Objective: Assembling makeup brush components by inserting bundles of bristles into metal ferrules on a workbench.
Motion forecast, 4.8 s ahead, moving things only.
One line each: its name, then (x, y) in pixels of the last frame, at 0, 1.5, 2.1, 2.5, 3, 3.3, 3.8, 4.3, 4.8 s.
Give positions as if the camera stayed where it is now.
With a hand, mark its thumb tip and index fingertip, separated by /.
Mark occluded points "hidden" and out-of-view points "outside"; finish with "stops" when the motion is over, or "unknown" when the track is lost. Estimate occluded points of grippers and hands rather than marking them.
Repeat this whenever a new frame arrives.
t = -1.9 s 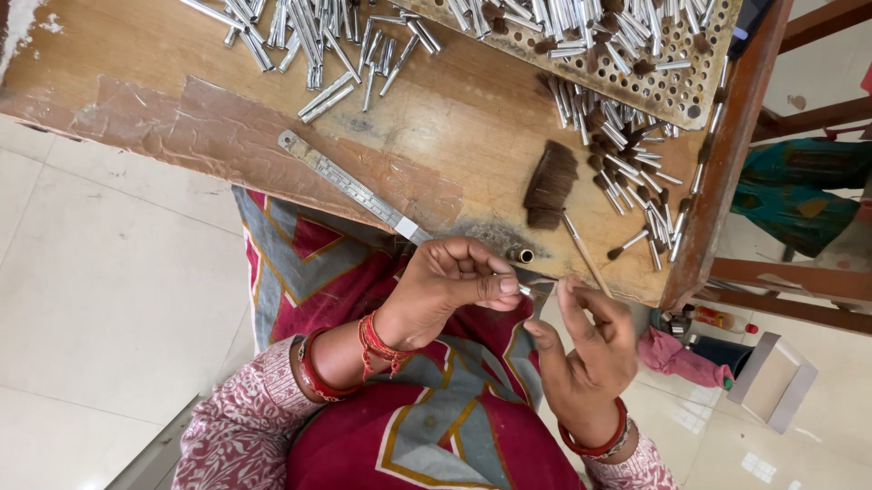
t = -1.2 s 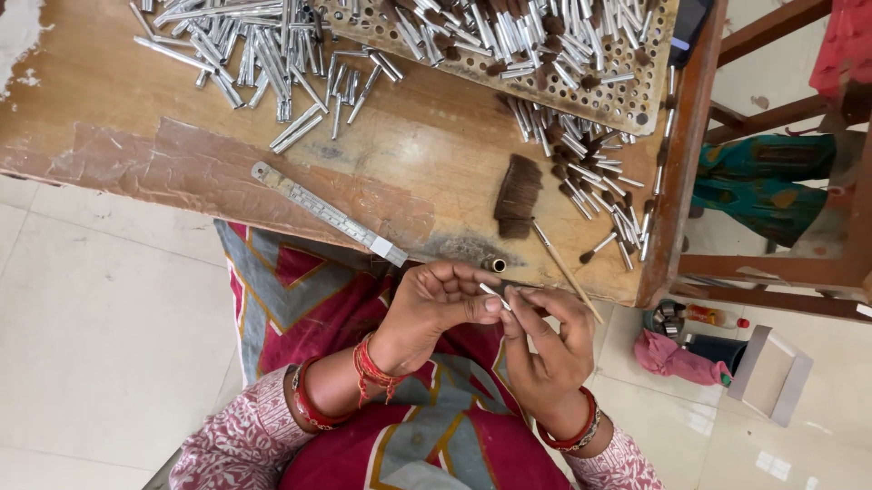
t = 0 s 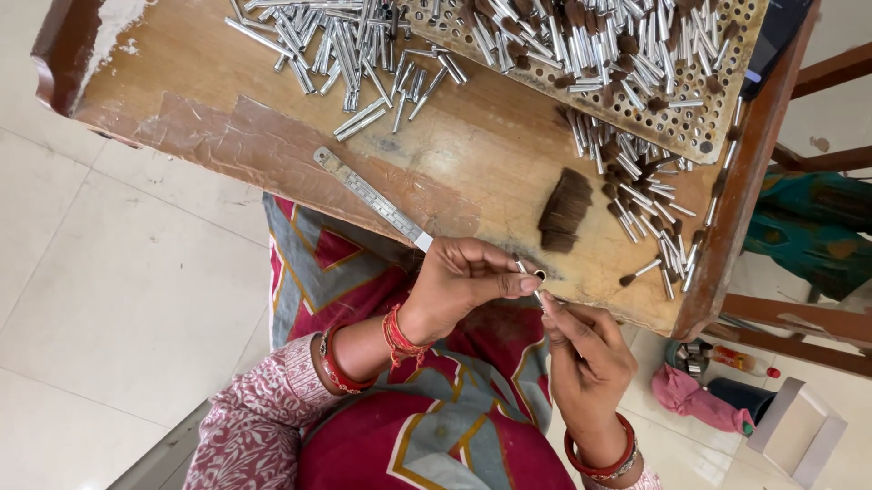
silver ferrule with brown bristles: (533, 286) (528, 304) (497, 299) (455, 272) (448, 268) (451, 266) (481, 288) (525, 311) hidden
left hand: (518, 280)/(519, 270) (520, 318)/(521, 304) (452, 323)/(469, 305) (390, 268)/(408, 237) (389, 268)/(410, 237) (401, 267)/(412, 240) (469, 301)/(469, 286) (514, 327)/(514, 307) (549, 240)/(574, 211)
right hand: (546, 321)/(550, 297) (540, 306)/(541, 296) (495, 308)/(499, 299) (463, 287)/(462, 268) (454, 283)/(451, 263) (458, 285)/(453, 265) (496, 309)/(497, 296) (540, 312)/(539, 305) (591, 307)/(561, 280)

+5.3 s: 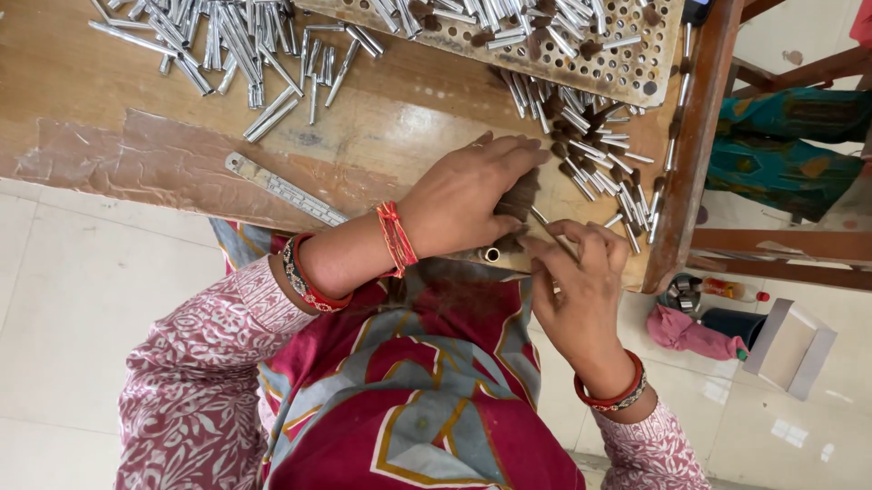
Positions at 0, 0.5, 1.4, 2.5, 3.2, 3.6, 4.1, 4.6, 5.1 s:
small tuft of brown bristles: hidden hidden (511, 251) (496, 297) (497, 257) (495, 254) (496, 266) (495, 266) (506, 252)
left hand: (511, 225)/(543, 155) (510, 225)/(543, 149) (504, 212)/(513, 139) (487, 296)/(491, 296) (478, 267)/(484, 240) (473, 266)/(490, 246) (480, 276)/(482, 238) (475, 279)/(488, 226) (268, 138)/(255, 133)
right hand: (541, 263)/(524, 240) (524, 263)/(521, 250) (519, 265)/(516, 246) (494, 310)/(503, 282) (518, 264)/(517, 254) (504, 268)/(504, 251) (495, 286)/(502, 249) (495, 276)/(501, 254) (495, 260)/(498, 242)

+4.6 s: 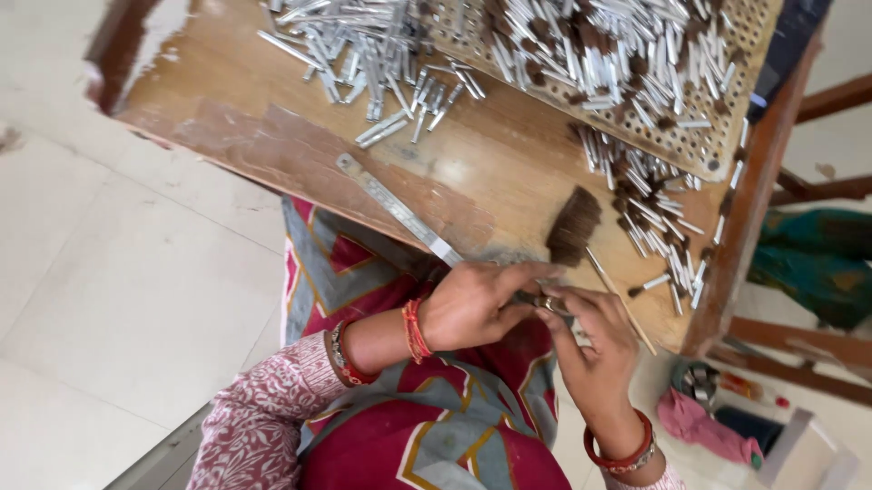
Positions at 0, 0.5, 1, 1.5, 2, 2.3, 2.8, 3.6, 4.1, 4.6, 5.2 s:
small tuft of brown bristles: (549, 301) (558, 291) (553, 292) (550, 292) (545, 288) (544, 283) (542, 277) (544, 325) (529, 317) (533, 331) (538, 307)
small brass shaping cup: (548, 302) (555, 292) (551, 292) (549, 293) (544, 289) stops
left hand: (528, 309)/(552, 263) (377, 151)/(369, 145) (452, 220)/(448, 201) (544, 306)/(537, 275) (543, 300)/(536, 276) (531, 295)/(535, 275) (531, 296)/(534, 279) (530, 319)/(542, 324) (521, 315)/(522, 316) (524, 332)/(523, 330) (371, 132)/(369, 128)
right hand: (546, 311)/(557, 290) (546, 297)/(552, 281) (541, 295)/(548, 279) (546, 305)/(547, 276) (549, 303)/(549, 278) (544, 308)/(550, 275) (543, 292)/(547, 273) (556, 328)/(559, 316) (563, 331)/(562, 321) (534, 343)/(537, 322) (552, 318)/(549, 302)

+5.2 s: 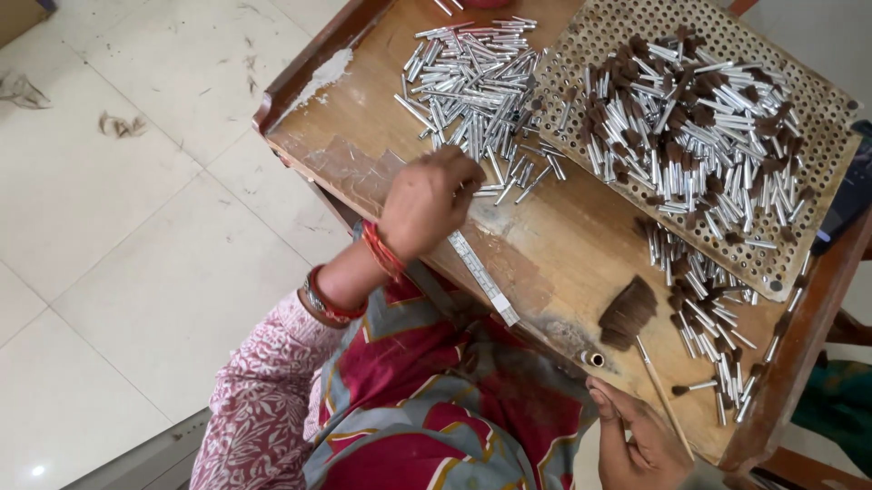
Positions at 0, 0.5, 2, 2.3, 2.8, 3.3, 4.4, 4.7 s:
small tuft of brown bristles: (587, 381) (591, 383) (596, 410) (597, 411) (593, 410) (599, 402) stops
left hand: (477, 190)/(476, 186) (449, 165)/(454, 150) (580, 386)/(584, 375) (583, 386)/(582, 382) (580, 389)/(579, 384) (580, 385)/(576, 376) (582, 394)/(583, 385) (579, 389)/(580, 378)
right hand: (600, 395)/(599, 380) (603, 397)/(604, 383) (604, 416)/(610, 406) (602, 415)/(609, 406) (600, 412)/(607, 403) (599, 411)/(610, 389) (604, 424)/(616, 400) (584, 428)/(623, 403)

